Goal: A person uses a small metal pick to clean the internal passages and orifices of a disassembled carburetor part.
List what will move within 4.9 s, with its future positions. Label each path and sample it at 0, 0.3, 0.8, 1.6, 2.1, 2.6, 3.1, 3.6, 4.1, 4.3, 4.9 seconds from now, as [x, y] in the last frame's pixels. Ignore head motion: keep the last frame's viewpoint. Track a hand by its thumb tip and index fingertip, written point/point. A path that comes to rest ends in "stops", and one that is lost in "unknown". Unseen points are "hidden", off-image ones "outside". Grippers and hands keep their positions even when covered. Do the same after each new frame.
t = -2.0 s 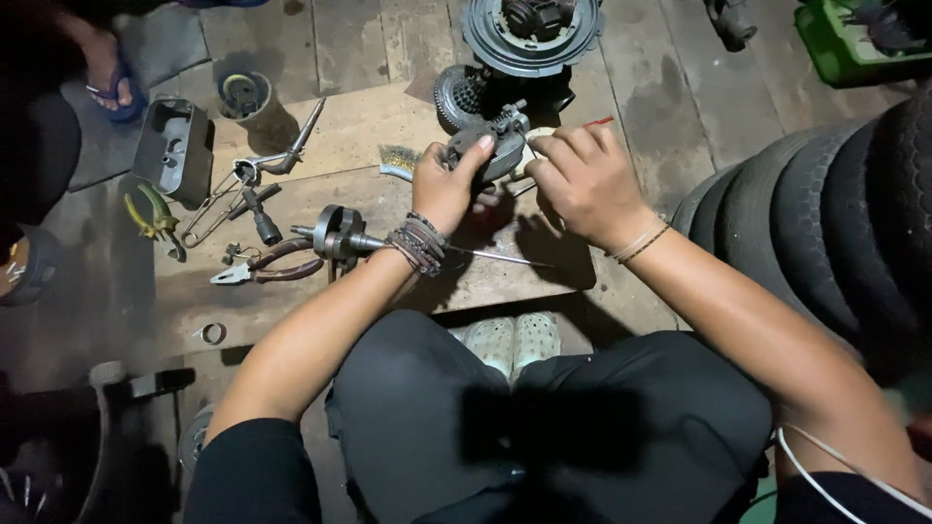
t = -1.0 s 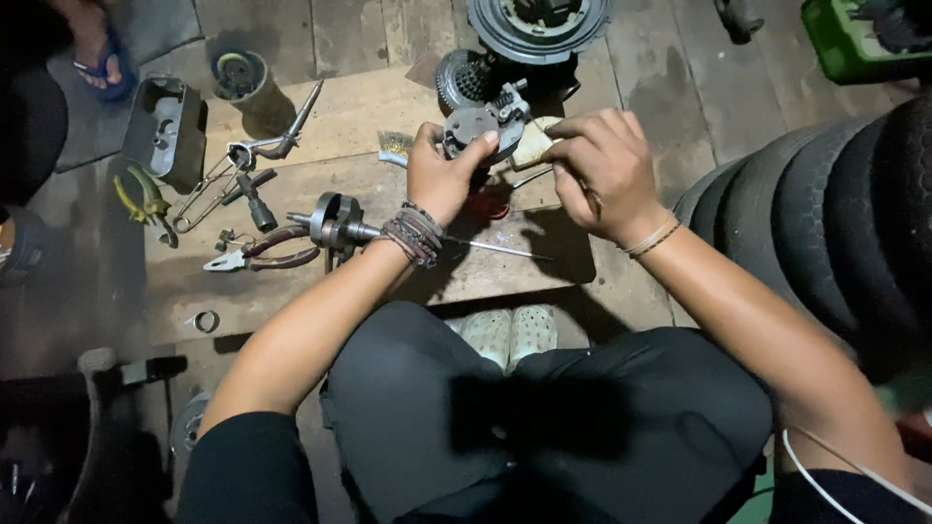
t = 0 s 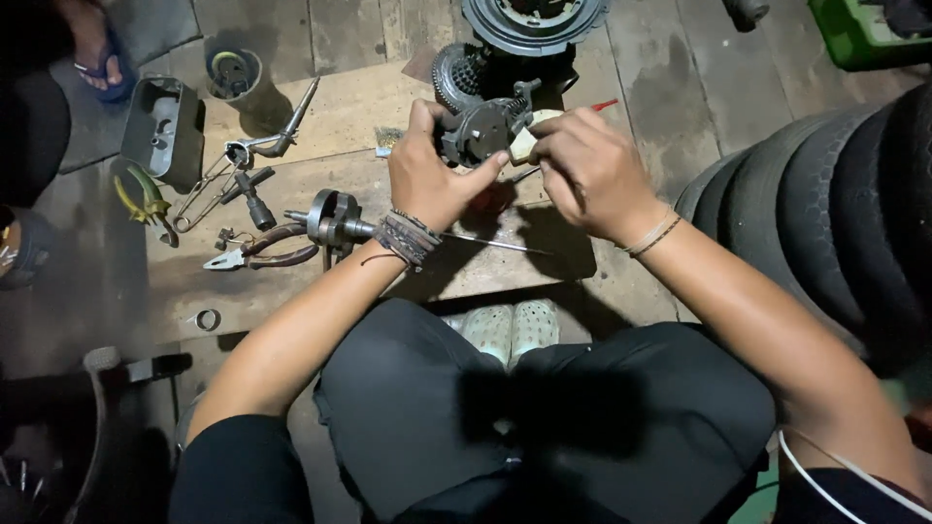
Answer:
round grey metal carburetor part: [482, 130] [504, 140] [499, 145] [495, 145] [506, 156] [504, 163] [505, 167] [505, 163] [503, 155] stops
thin metal pick: [545, 156] [558, 167] [591, 151] [564, 158] [589, 154] [602, 158] [595, 164] [595, 173] [598, 175] [596, 177] [601, 168]
left hand: [502, 156]/[449, 123] [512, 171]/[469, 134] [514, 171]/[467, 132] [505, 177]/[468, 138] [510, 202]/[491, 146] [498, 171]/[490, 158] [497, 170]/[490, 164] [484, 169]/[483, 163] [489, 158]/[475, 159] [495, 197]/[473, 161] [506, 213]/[478, 159]
right hand: [546, 156]/[541, 159] [538, 173]/[526, 179] [574, 143]/[564, 151] [558, 159]/[557, 157] [573, 151]/[570, 163] [579, 155]/[582, 172] [571, 162]/[574, 174] [573, 166]/[571, 179] stops

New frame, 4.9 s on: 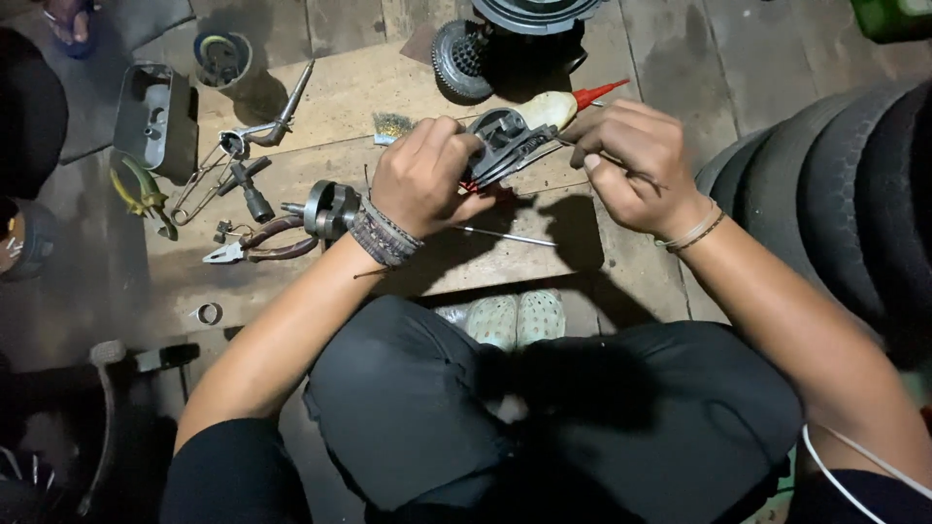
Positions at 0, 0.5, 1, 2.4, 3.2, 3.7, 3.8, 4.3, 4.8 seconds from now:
thin metal pick: [606, 159] [600, 162] [599, 170] [618, 153] [653, 116] [614, 147] stops
left hand: [504, 207]/[474, 149] [507, 199]/[471, 147] [508, 200]/[475, 150] [492, 170]/[473, 154] [494, 158]/[474, 161] stops
right hand: [581, 156]/[577, 169] [582, 160]/[580, 168] [575, 166]/[576, 168] [584, 146]/[584, 162] [618, 125]/[600, 141] [589, 145]/[583, 162] [580, 148]/[576, 165] stops

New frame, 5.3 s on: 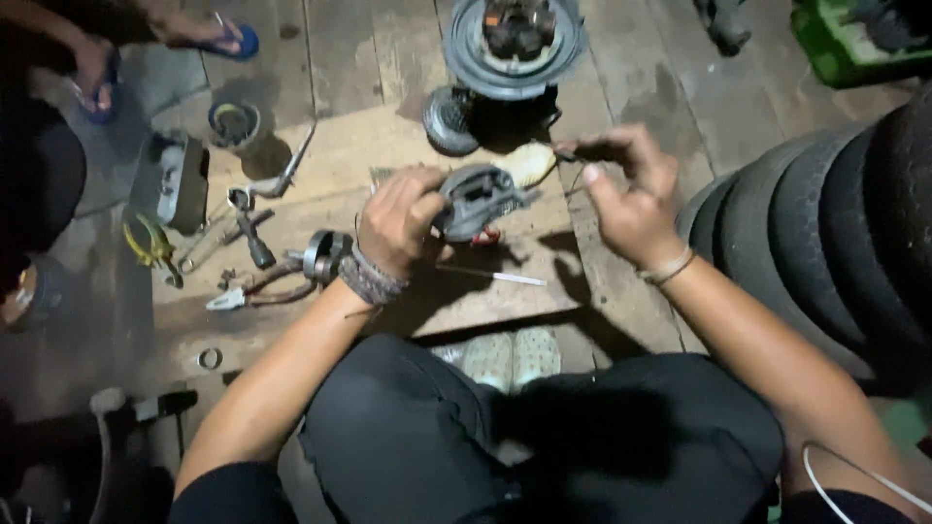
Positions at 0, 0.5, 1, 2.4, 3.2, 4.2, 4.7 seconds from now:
round grey metal carburetor part: [478, 201] [466, 200] [520, 225] [505, 207] [478, 193] stops
thin metal pick: [597, 162] [624, 158] [607, 230] [617, 207] [601, 204] [590, 206] [583, 203]
left hand: [459, 256]/[444, 196] [471, 222]/[451, 182] [521, 244]/[506, 209] [506, 233]/[494, 183] [501, 207]/[468, 163] [508, 211]/[479, 168] [506, 214]/[475, 169]
right hand: [594, 158]/[592, 139] [603, 159]/[598, 152] [607, 228]/[604, 231] [599, 219]/[588, 219] [576, 199]/[571, 205] [564, 199]/[560, 206] [559, 193]/[553, 204]

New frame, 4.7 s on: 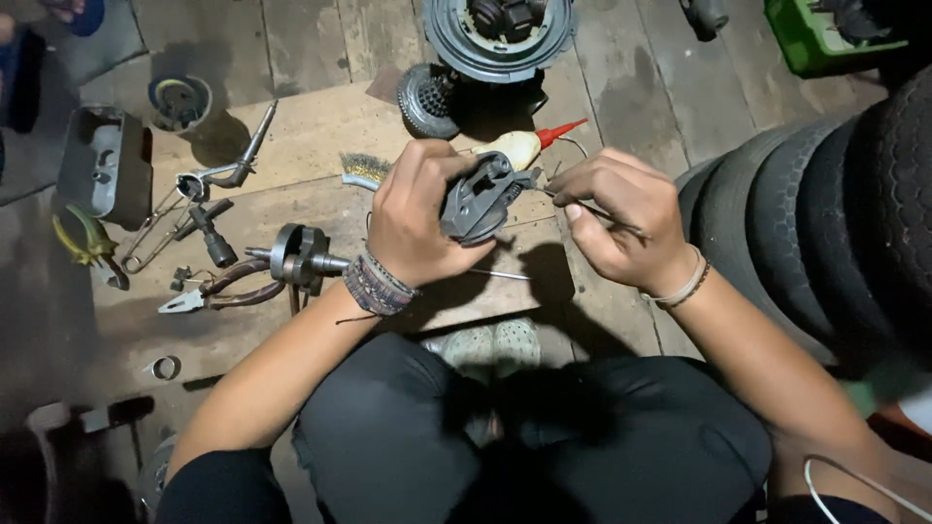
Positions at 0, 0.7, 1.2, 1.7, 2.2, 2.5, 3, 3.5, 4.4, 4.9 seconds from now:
round grey metal carburetor part: [482, 198] [475, 197] [477, 200] [484, 196] [472, 189] [475, 190] [476, 194] [474, 194] [503, 207] [508, 232]
thin metal pick: [590, 210] [590, 253] [588, 256] [566, 245] [576, 240] [569, 237] [586, 223] [584, 221] [615, 193] [586, 244]
left hand: [503, 217]/[472, 169] [489, 217]/[458, 169] [495, 220]/[457, 172] [502, 219]/[464, 174] [488, 213]/[452, 164] [491, 217]/[457, 167] [495, 218]/[457, 171] [495, 218]/[457, 171] [505, 232]/[497, 180] [506, 245]/[497, 207]
right hand: [565, 199]/[557, 209] [564, 247]/[544, 242] [561, 248]/[549, 248] [555, 245]/[540, 236] [562, 231]/[539, 228] [558, 231]/[534, 231] [566, 218]/[546, 215] [565, 211]/[547, 213] [576, 199]/[571, 191] [585, 238]/[587, 245]

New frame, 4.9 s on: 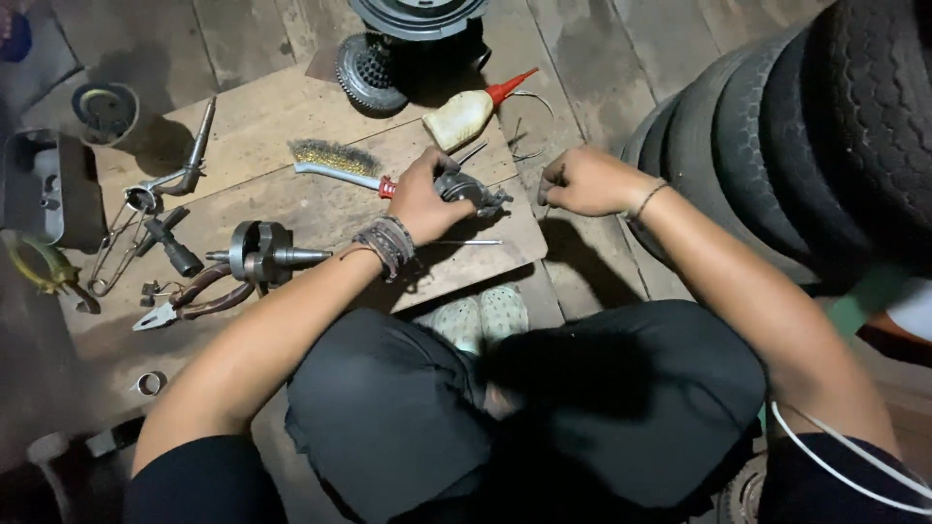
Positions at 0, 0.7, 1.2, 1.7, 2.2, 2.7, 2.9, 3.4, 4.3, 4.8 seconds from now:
round grey metal carburetor part: [469, 195] [457, 194] [451, 169] [452, 166] [443, 151] [231, 134] [247, 138] [307, 162] [338, 158] [356, 147]
thin metal pick: [550, 195] [543, 181] [534, 181] [520, 158] [531, 151] [478, 190] [458, 199] stops
small metal-handled brush: [467, 156] [467, 156] [467, 156] [467, 156] [467, 156] [467, 156] [467, 156] [467, 162] [430, 120] [409, 143]
left hand: [469, 208]/[454, 171] [459, 212]/[443, 173] [449, 193]/[436, 142] [443, 191]/[442, 140] [434, 179]/[424, 128] [242, 140]/[212, 134] [256, 143]/[228, 129] [292, 154]/[272, 145] [309, 146]/[326, 151] [334, 142]/[331, 134]
right hand: [547, 189]/[552, 196] [539, 188]/[560, 199] [531, 187]/[532, 202] [506, 169]/[502, 174] [513, 145]/[501, 145] [470, 194]/[478, 198] [475, 177]/[488, 168] [478, 156]/[484, 134] [444, 132]/[427, 120] [439, 149]/[419, 128]

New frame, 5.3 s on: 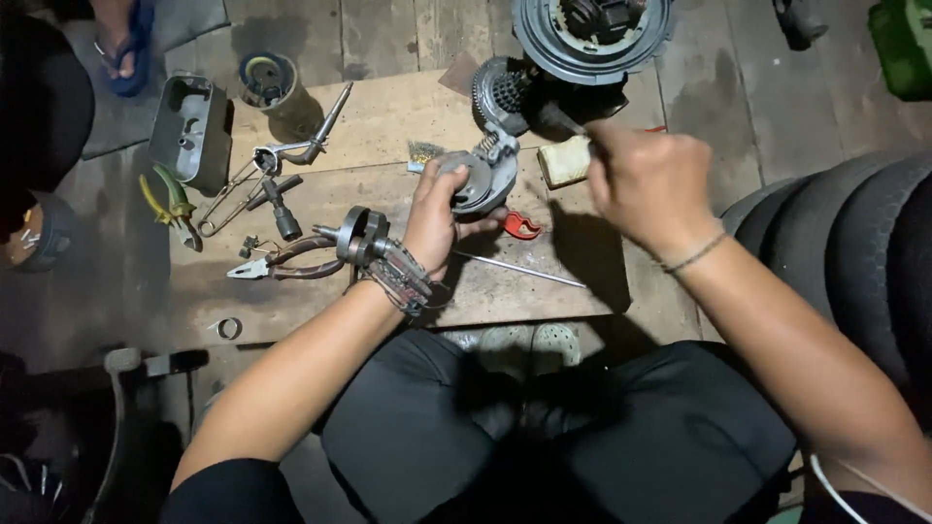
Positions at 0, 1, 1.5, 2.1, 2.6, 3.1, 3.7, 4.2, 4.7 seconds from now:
round grey metal carburetor part: [479, 175] [487, 186] [488, 187] [489, 187] [490, 184] [486, 185] [490, 182] [501, 195] [495, 171]
small metal-handled brush: [571, 125] [555, 161] [563, 140] [600, 114] [551, 179] [586, 125] [571, 136] [637, 127] [549, 173]
left hand: [458, 170]/[459, 162] [466, 176]/[479, 185] [469, 175]/[486, 193] [472, 177]/[485, 186] [479, 178]/[490, 180] [470, 179]/[480, 174] [468, 176]/[475, 165] [499, 206]/[497, 163] [492, 207]/[465, 135]
right hand: [593, 168]/[589, 149] [582, 185]/[566, 168] [603, 177]/[582, 158] [621, 161]/[612, 143] [581, 197]/[568, 178] [619, 167]/[602, 147] [604, 171]/[597, 156] [644, 152]/[628, 134] [611, 184]/[597, 173]

